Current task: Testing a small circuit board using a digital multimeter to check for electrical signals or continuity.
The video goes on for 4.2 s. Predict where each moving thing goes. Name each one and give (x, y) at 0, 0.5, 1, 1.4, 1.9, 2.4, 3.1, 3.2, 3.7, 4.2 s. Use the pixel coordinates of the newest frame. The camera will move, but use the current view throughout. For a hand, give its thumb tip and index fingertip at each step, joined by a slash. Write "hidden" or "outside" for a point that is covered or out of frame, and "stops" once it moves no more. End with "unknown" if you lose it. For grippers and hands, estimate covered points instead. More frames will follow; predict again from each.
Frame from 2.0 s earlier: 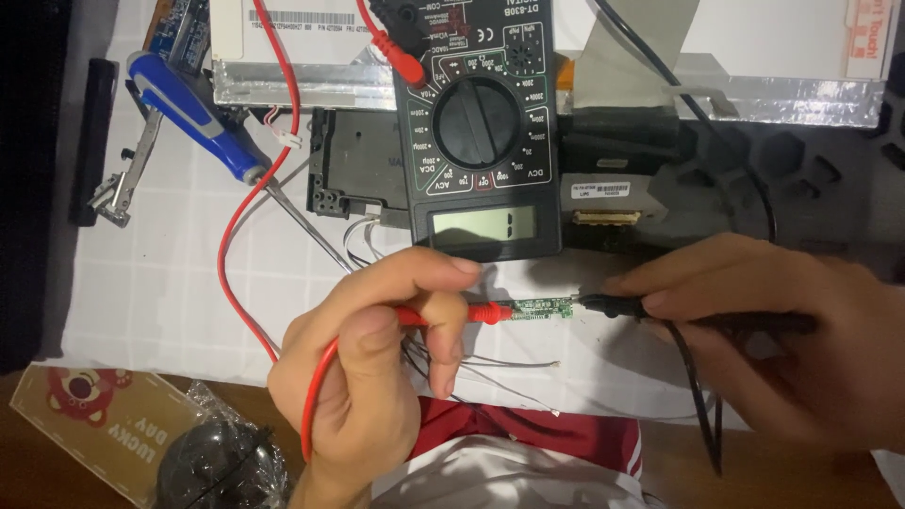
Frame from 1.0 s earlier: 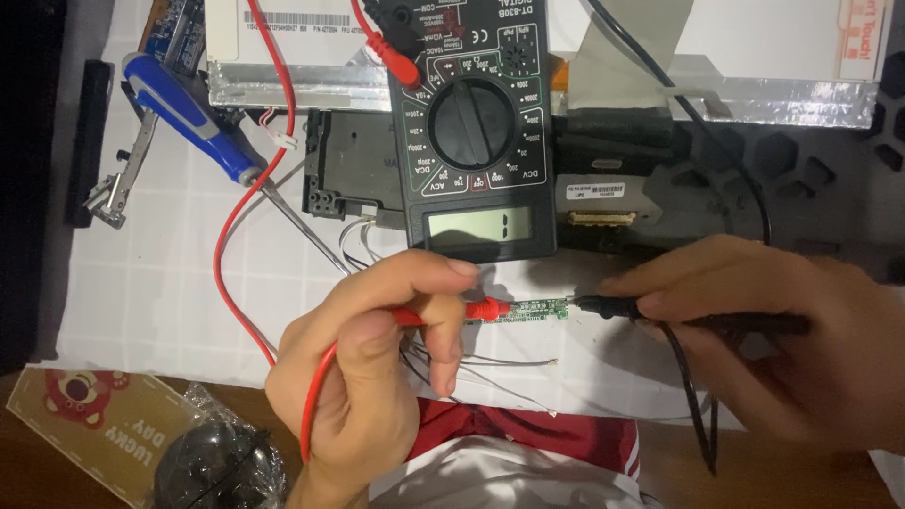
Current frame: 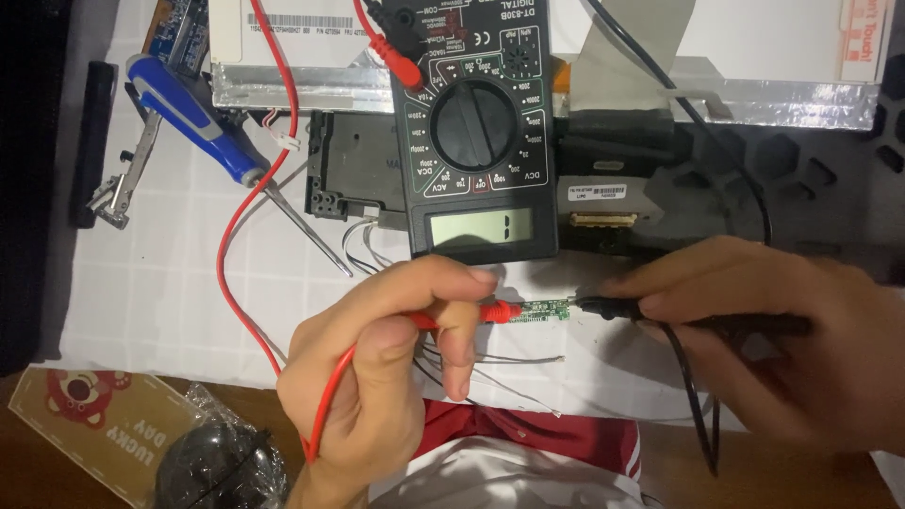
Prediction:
black multimeter probe: (689, 315) (690, 316) (689, 316) (690, 317) (688, 317) (686, 316) (686, 317) (687, 316) (685, 318) (811, 309)
small narrow green circuit board: (525, 310) (525, 310) (525, 310) (525, 310) (525, 310) (525, 310) hidden hidden hidden (608, 295)
left hand: (393, 314)/(482, 281) (403, 323)/(485, 285) (402, 323)/(485, 285) (402, 323)/(489, 288) (447, 338)/(523, 304) (440, 346)/(521, 299) (467, 327)/(545, 313) (469, 335)/(543, 312) (467, 345)/(547, 314) (372, 323)/(433, 263)
right hand: (687, 324)/(649, 300) (688, 324)/(648, 300) (683, 326)/(646, 307) (684, 327)/(648, 304) (687, 328)/(653, 302) (685, 329)/(646, 308) (687, 330)/(647, 309) (686, 331)/(646, 310) (687, 331)/(648, 311) (742, 306)/(738, 304)

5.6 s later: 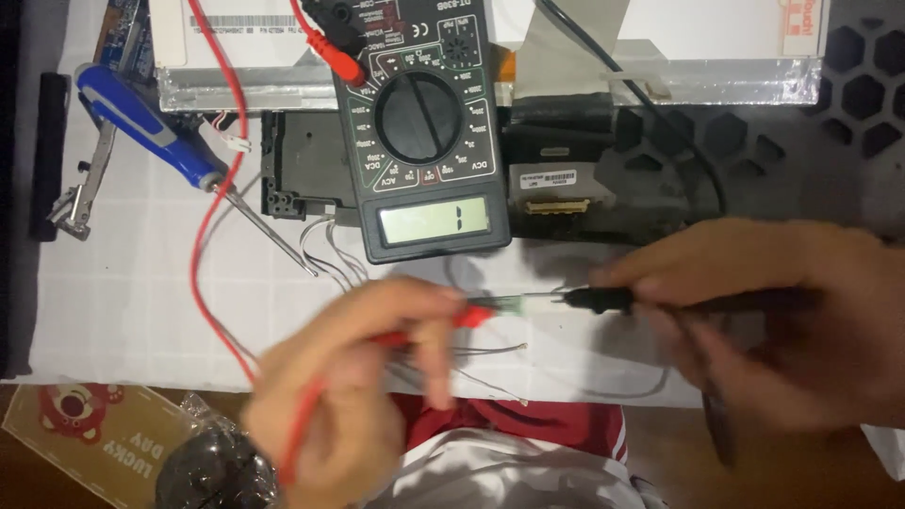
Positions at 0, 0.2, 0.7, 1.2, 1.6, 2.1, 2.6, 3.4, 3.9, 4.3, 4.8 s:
red multimeter probe: (417, 329) (425, 343) (324, 345) (252, 389) (258, 368) (282, 341) (275, 345) (274, 363) (273, 375) stops
black multimeter probe: (686, 300) (639, 323) (625, 302) (491, 339) (498, 316) (514, 305) (525, 308) (525, 311) (528, 315) stops
small narrow green circuit board: (503, 303) (503, 303) (474, 320) (457, 331) (477, 317) stops
left hand: (348, 346)/(449, 297) (367, 362)/(470, 309) (244, 337)/(322, 298) (159, 366)/(271, 312) (179, 348)/(282, 303) (200, 334)/(310, 292) (164, 364)/(264, 244) (187, 411)/(315, 335) (185, 396)/(335, 369) (182, 396)/(344, 367) (175, 400)/(334, 366)
right hand: (668, 317)/(639, 277) (641, 336)/(610, 305) (628, 312)/(604, 296) (489, 360)/(465, 346) (497, 332)/(490, 305) (503, 318)/(496, 299) (523, 323)/(512, 300) (518, 327)/(504, 296) (521, 334)/(511, 304) stops

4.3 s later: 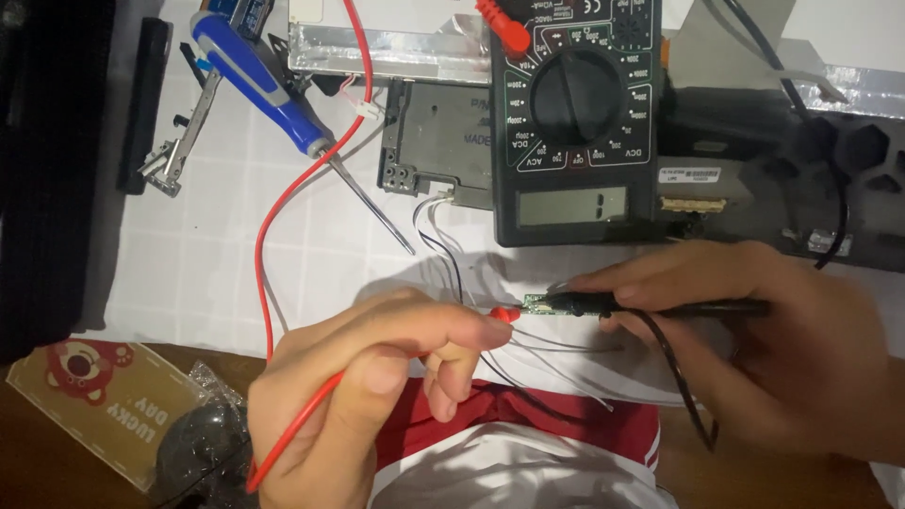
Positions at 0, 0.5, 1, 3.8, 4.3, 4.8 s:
red multimeter probe: (450, 335) (448, 334) (458, 336) hidden hidden (522, 353)
black multimeter probe: (653, 305) (657, 306) (664, 305) (862, 308) (804, 288) (723, 272)
right hand: (644, 322)/(634, 293) (644, 323)/(633, 293) (658, 321)/(646, 295) outside outside/(892, 285) (708, 292)/(684, 252)

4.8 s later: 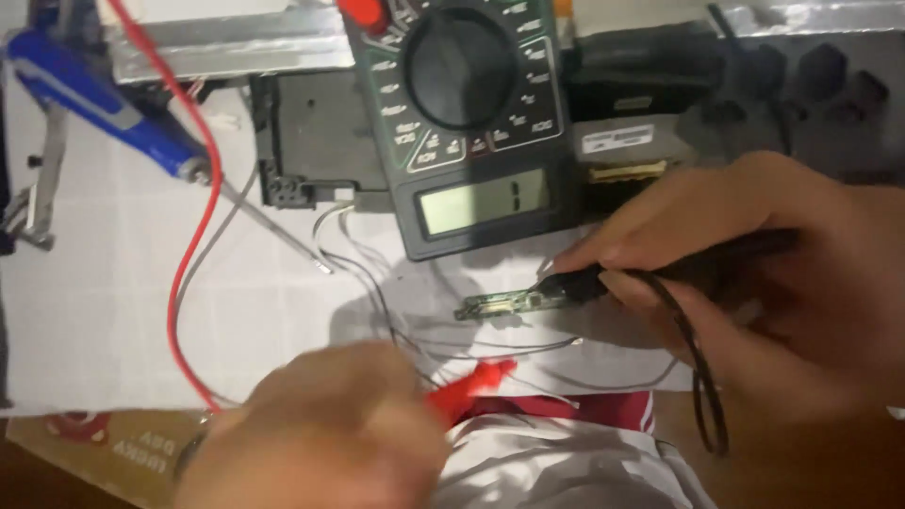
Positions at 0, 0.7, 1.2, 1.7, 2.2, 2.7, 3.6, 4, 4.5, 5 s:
red multimeter probe: (441, 404) (402, 359) (407, 357) (404, 360) (405, 374) (384, 383) (387, 390) (391, 395) (397, 378) (401, 402)
right hand: (650, 291)/(616, 252) (626, 272)/(616, 237) (645, 264)/(602, 235) (630, 276)/(614, 249) (633, 277)/(606, 236) (639, 275)/(615, 235) (636, 278)/(620, 246) (634, 282)/(615, 244) (639, 274)/(622, 241) (631, 281)/(623, 247)

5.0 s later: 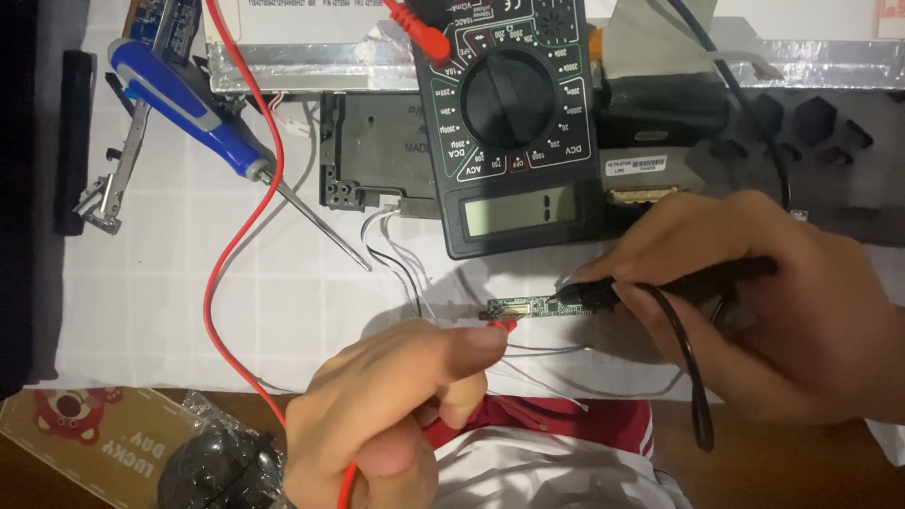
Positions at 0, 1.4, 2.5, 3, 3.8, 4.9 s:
red multimeter probe: (455, 368) (460, 378) (467, 378) (468, 380) (438, 357) (456, 369)
left hand: (384, 424)/(498, 335) (391, 436)/(482, 333) (391, 443)/(485, 330) (402, 425)/(482, 317) (352, 404)/(422, 297) (379, 425)/(459, 319)
right hand: (642, 294)/(637, 261) (665, 290)/(635, 275) (652, 297)/(637, 270) (655, 293)/(642, 277) (660, 284)/(633, 258) (662, 286)/(636, 259)

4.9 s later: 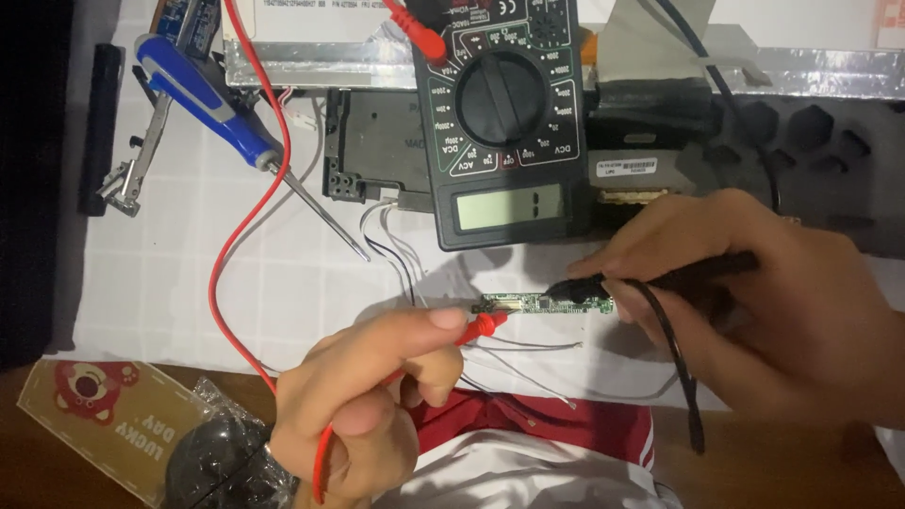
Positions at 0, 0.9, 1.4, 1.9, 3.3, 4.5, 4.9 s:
left hand: (355, 398)/(443, 309) (345, 396)/(425, 299) (338, 406)/(419, 306) (371, 410)/(460, 320) (345, 406)/(427, 312) (365, 397)/(449, 312) (352, 401)/(437, 311)

